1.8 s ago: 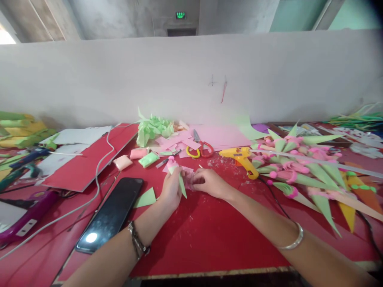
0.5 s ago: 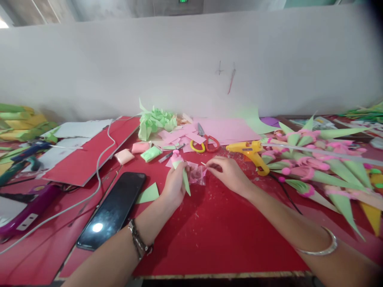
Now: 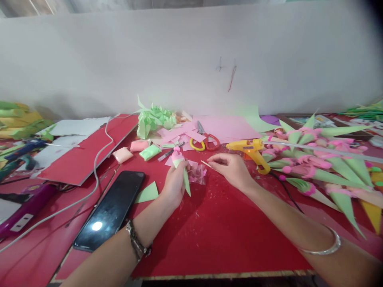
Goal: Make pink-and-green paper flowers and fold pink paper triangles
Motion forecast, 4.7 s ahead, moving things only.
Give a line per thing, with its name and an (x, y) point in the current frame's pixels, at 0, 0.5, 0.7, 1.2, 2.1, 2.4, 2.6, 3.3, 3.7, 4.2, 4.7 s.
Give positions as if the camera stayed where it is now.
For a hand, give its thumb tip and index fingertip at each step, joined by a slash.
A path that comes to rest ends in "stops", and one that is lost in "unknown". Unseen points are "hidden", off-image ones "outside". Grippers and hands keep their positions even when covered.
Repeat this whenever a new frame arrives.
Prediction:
green paper cone with pink swirl top: (180, 165) (191, 169) (194, 170) (196, 171) (197, 172) (179, 161) (178, 161) (179, 163) (185, 164) (189, 165) (194, 167)
left hand: (191, 163)/(189, 169) (205, 167)/(203, 168) (208, 172)/(205, 170) (211, 176)/(207, 174) (211, 176)/(208, 173) (188, 158)/(187, 168) (188, 159)/(186, 167) (190, 160)/(188, 169) (199, 162)/(196, 167) (204, 165)/(201, 170) (207, 168)/(203, 173)
right hand: (210, 162)/(208, 162) (208, 162)/(204, 160) (209, 160)/(209, 161) (204, 166)/(201, 166) (208, 161)/(207, 158) (211, 167)/(211, 164) (207, 175)/(203, 173) (208, 166)/(208, 167) (204, 166)/(202, 164) (207, 163)/(205, 163) (210, 159)/(211, 160)

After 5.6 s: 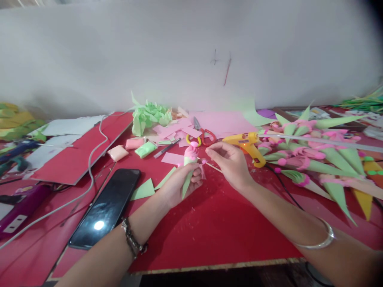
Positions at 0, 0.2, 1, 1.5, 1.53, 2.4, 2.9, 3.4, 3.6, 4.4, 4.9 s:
green paper cone with pink swirl top: (190, 163) (191, 162) (193, 164) (192, 161) (193, 161) (187, 158) stops
thin wooden stick: (213, 167) (213, 166) (211, 165) (210, 165) (209, 164) (199, 159) stops
left hand: (201, 165)/(196, 172) (200, 165)/(196, 173) (205, 168)/(196, 181) (197, 157)/(195, 180) (194, 155)/(195, 179) (184, 151)/(191, 170) (182, 151)/(192, 168) (184, 151)/(196, 165) (184, 151)/(196, 164) (183, 151)/(191, 172) (197, 158)/(190, 175)
right hand: (207, 151)/(207, 152) (206, 152)/(204, 150) (201, 159)/(198, 158) (205, 154)/(204, 155) (204, 155)/(204, 155) (202, 159)/(200, 163) (203, 159)/(200, 162) (201, 156)/(204, 159) (203, 153)/(204, 157) (199, 158)/(197, 153) (203, 154)/(201, 159)

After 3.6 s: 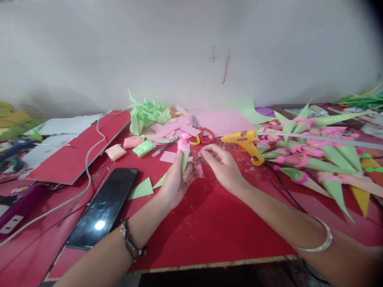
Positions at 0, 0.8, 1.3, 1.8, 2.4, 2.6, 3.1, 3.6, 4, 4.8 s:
green paper cone with pink swirl top: (185, 155) (184, 154) (184, 156) (180, 155) (181, 155) (181, 156) (180, 156) (181, 158) (188, 158) (192, 160)
thin wooden stick: (199, 157) (199, 157) (198, 158) (197, 158) (208, 162) stops
left hand: (182, 150)/(195, 163) (181, 150)/(189, 171) (196, 156)/(188, 174) (187, 154)/(197, 161) (197, 158)/(195, 167) (197, 158)/(195, 167) (197, 158)/(195, 167) (198, 159)/(197, 169) (204, 165)/(202, 171) (206, 166)/(200, 176)
right hand: (201, 151)/(202, 156) (197, 157)/(195, 151) (201, 153)/(199, 158) (198, 157)/(199, 157) (199, 159)/(192, 158) (199, 161)/(192, 157) (199, 160)/(196, 162) (205, 150)/(204, 149) (206, 149)/(207, 155) (203, 152)/(200, 149)

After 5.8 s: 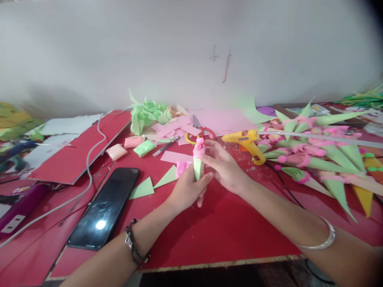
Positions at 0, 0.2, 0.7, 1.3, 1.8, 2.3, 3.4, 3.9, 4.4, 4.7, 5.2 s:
green paper cone with pink swirl top: (198, 162) (198, 162) (182, 153) (178, 152) (180, 153) (184, 154) (198, 161) (199, 162) (181, 152) (182, 153) (193, 158)
thin wooden stick: hidden hidden (207, 162) (199, 159) (199, 158) (204, 161) hidden hidden (207, 161) (208, 163) (211, 164)
left hand: (213, 173)/(203, 182) (211, 171)/(205, 180) (195, 157)/(190, 178) (194, 157)/(189, 174) (195, 158)/(192, 172) (198, 160)/(195, 178) (213, 170)/(207, 193) (213, 170)/(210, 188) (196, 157)/(192, 180) (196, 157)/(199, 173) (205, 163)/(206, 175)
right hand: (200, 155)/(203, 145) (201, 154)/(202, 144) (200, 160)/(193, 156) (202, 158)/(198, 161) (201, 157)/(202, 159) (204, 151)/(203, 151) (201, 156)/(204, 147) (202, 154)/(199, 144) (198, 161)/(194, 158) (202, 156)/(200, 158) (208, 149)/(203, 144)

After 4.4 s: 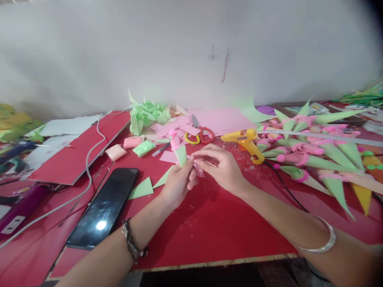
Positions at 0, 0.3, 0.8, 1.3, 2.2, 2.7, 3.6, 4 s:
green paper cone with pink swirl top: (180, 152) (180, 153) (191, 158) (197, 160) (196, 164) (171, 152) stops
thin wooden stick: (205, 161) (206, 162) (209, 164) hidden hidden (199, 157) stops
small clear plastic bag: (199, 171) (199, 171) (199, 171) (199, 171) (199, 171) (199, 171) (189, 163) (191, 166)
left hand: (194, 157)/(190, 179) (194, 157)/(197, 173) (204, 163)/(204, 175) (211, 168)/(209, 182) (210, 170)/(204, 186) (183, 152)/(187, 162) stops
right hand: (196, 161)/(192, 157) (201, 156)/(199, 157) (206, 148)/(201, 144) (200, 154)/(198, 153) (197, 158)/(200, 146) (203, 169)/(200, 169) (197, 163)/(190, 162) (198, 170)/(196, 174)

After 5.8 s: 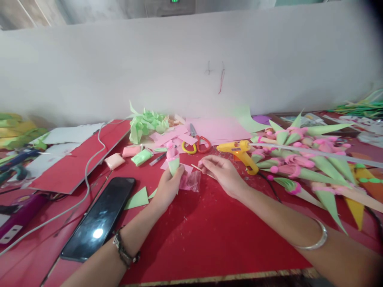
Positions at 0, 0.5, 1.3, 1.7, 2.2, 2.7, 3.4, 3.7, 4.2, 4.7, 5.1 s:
green paper cone with pink swirl top: (174, 163) (180, 167) (178, 167) (178, 166) (183, 168) (182, 169) (185, 171) (186, 170) (186, 170) (191, 174) (194, 176)
thin wooden stick: (208, 174) (197, 167) (197, 168) (197, 169) (197, 169) (198, 169) (209, 175) stops
left hand: (183, 166)/(185, 173) (191, 170)/(191, 182) (189, 168)/(188, 185) (188, 168)/(191, 172) (194, 172)/(192, 181) (193, 171)/(190, 183) (198, 176)/(194, 177) (196, 173)/(194, 179) (194, 173)/(194, 187) (201, 177)/(202, 180) (204, 180)/(205, 179)
right hand: (202, 161)/(200, 165) (197, 169)/(195, 162) (200, 165)/(198, 169) (197, 173)/(199, 172) (195, 176)/(194, 173) (197, 173)/(195, 173) (201, 165)/(203, 165) (201, 164)/(202, 167) (202, 163)/(202, 165) (201, 165)/(198, 162) (200, 167)/(197, 166)

